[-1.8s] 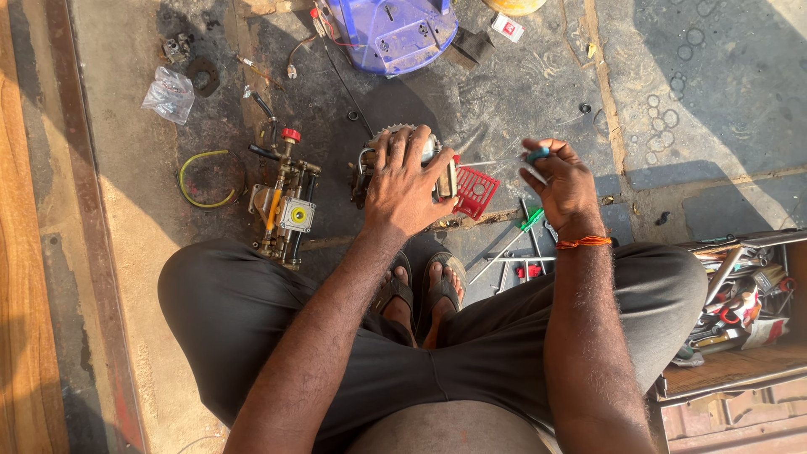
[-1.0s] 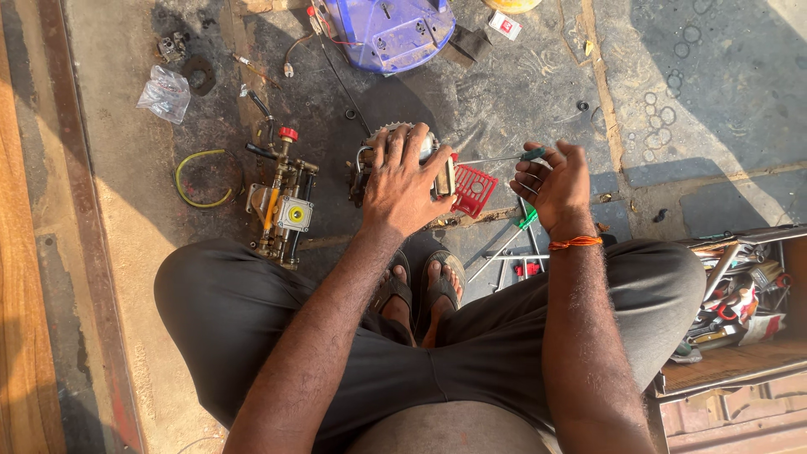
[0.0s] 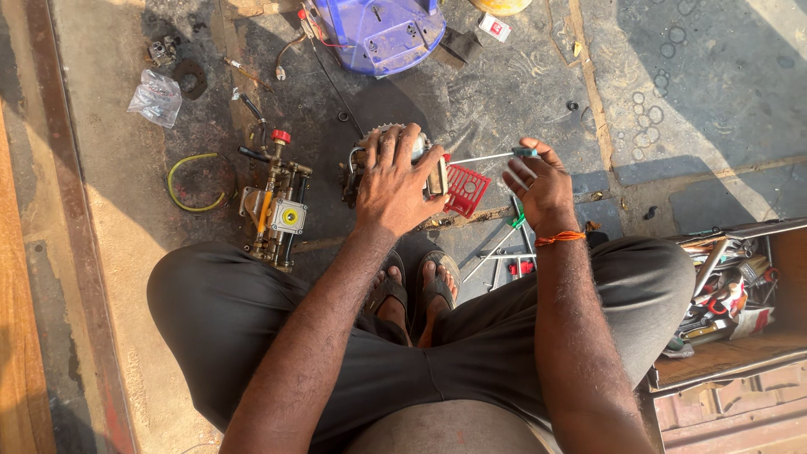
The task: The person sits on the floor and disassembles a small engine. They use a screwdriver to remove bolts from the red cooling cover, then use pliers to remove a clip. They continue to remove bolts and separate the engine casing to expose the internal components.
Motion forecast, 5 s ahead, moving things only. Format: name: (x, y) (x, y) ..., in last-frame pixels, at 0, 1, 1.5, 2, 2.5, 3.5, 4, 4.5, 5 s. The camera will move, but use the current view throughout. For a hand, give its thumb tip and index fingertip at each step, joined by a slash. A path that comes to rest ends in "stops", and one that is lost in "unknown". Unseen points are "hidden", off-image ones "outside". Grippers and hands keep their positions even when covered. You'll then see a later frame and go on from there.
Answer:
teal T-handle wrench: (502, 155) (503, 155) (502, 157) (502, 156) (503, 153) (492, 247) (482, 249) stops
right hand: (530, 151)/(525, 137) (492, 150)/(480, 143) (485, 152)/(469, 146) (480, 149)/(464, 155) (483, 151)/(468, 140) (490, 228)/(509, 233) (450, 149)/(444, 172) (456, 149)/(451, 164) (453, 154)/(449, 159)

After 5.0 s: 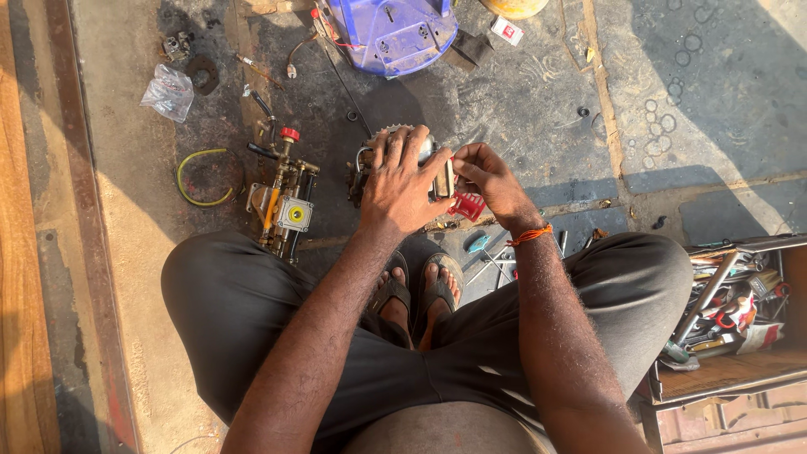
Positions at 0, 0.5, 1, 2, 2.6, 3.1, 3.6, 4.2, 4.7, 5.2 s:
right hand: (460, 157)/(457, 162) (464, 154)/(458, 165) (461, 156)/(456, 167) (462, 161)/(459, 161) (462, 171)/(458, 193) (459, 178)/(451, 188) (459, 182)/(455, 187) (459, 177)/(448, 188) (458, 186)/(457, 192) (459, 185)/(457, 193)

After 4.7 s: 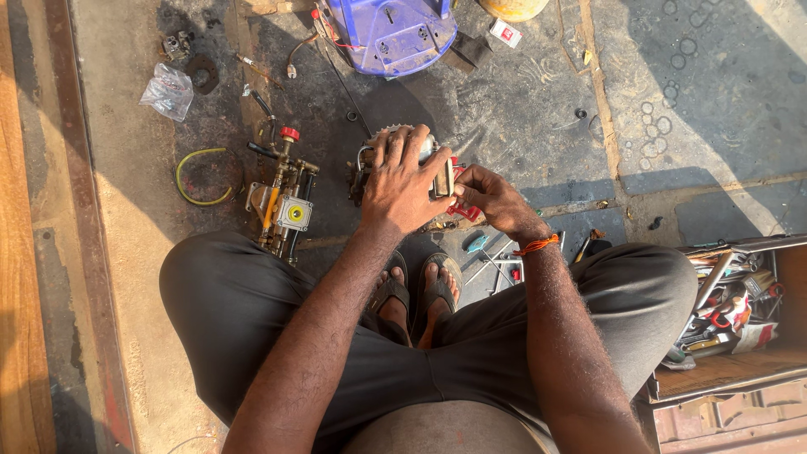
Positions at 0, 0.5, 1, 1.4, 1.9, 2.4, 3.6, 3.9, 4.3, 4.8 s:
right hand: (457, 186)/(456, 193) (458, 185)/(456, 193) (458, 182)/(455, 192) (462, 178)/(454, 194) (461, 179)/(453, 189) (461, 181)/(455, 190) (460, 180)/(455, 193) (459, 185)/(457, 187) (462, 184)/(459, 185) (464, 164)/(459, 168)

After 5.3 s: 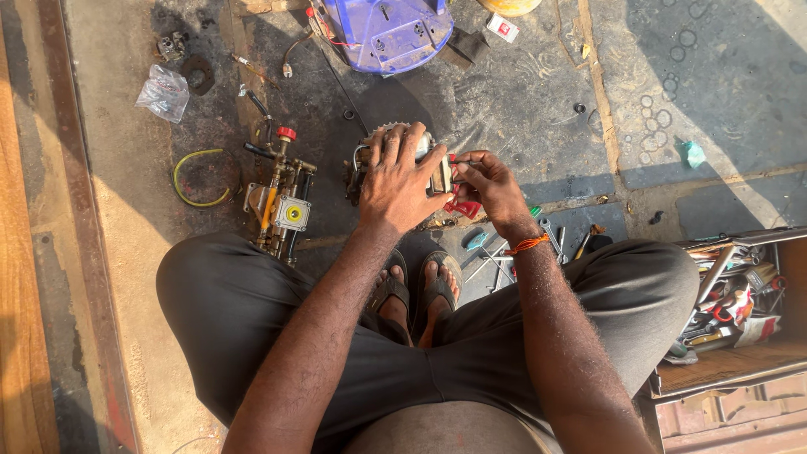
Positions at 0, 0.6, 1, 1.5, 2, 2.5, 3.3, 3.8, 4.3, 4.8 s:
metal muffler box: (441, 177) (441, 177) (444, 178) (490, 160) (513, 196) (504, 195) (492, 203) stops
thin metal gasket plate: hidden hidden hidden hidden (433, 157) (433, 157) (427, 173) (451, 196) (470, 228) (463, 223)
left hand: (446, 199)/(440, 145) (448, 198)/(440, 145) (447, 198)/(441, 145) (449, 203)/(441, 148) (439, 202)/(438, 169) (449, 206)/(437, 176) (436, 160)/(430, 155) (436, 184)/(438, 182) (378, 219)/(371, 195) (341, 190)/(322, 175)
right hand: (464, 166)/(460, 164) (503, 144)/(494, 155) (458, 165)/(450, 174) (491, 146)/(487, 169) (493, 172)/(501, 199) (474, 195)/(522, 207) (469, 201)/(470, 196) (469, 177)/(453, 173) (458, 234)/(464, 234) (475, 217)/(484, 210)

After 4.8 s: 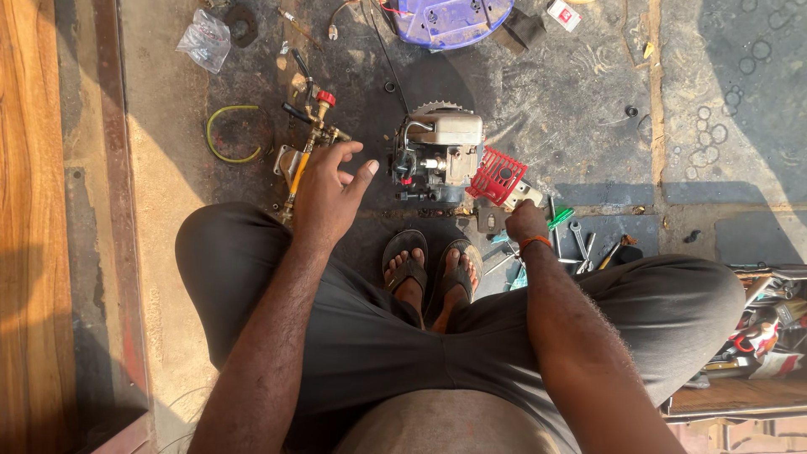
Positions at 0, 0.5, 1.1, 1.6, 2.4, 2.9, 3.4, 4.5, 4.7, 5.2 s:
small silver engine: (438, 155) (438, 155) (439, 152) (437, 153) (402, 126) (421, 139) (442, 158) (455, 166) (459, 159) (454, 166)
left hand: (376, 165)/(357, 147) (392, 167)/(372, 149) (387, 122)/(391, 137) (412, 122)/(402, 136) (348, 123)/(368, 120) (381, 125)/(407, 129) (401, 139)/(418, 137) (388, 121)/(362, 131) (415, 147)/(388, 159) (418, 147)/(422, 158)
right hand: (503, 211)/(513, 205) (474, 226)/(471, 214) (472, 181)/(478, 178) (470, 160)/(447, 167) (459, 159)/(442, 136) (469, 175)/(435, 173) (474, 215)/(480, 180) (477, 190)/(496, 155) (469, 186)/(502, 151) (473, 188)/(499, 175)

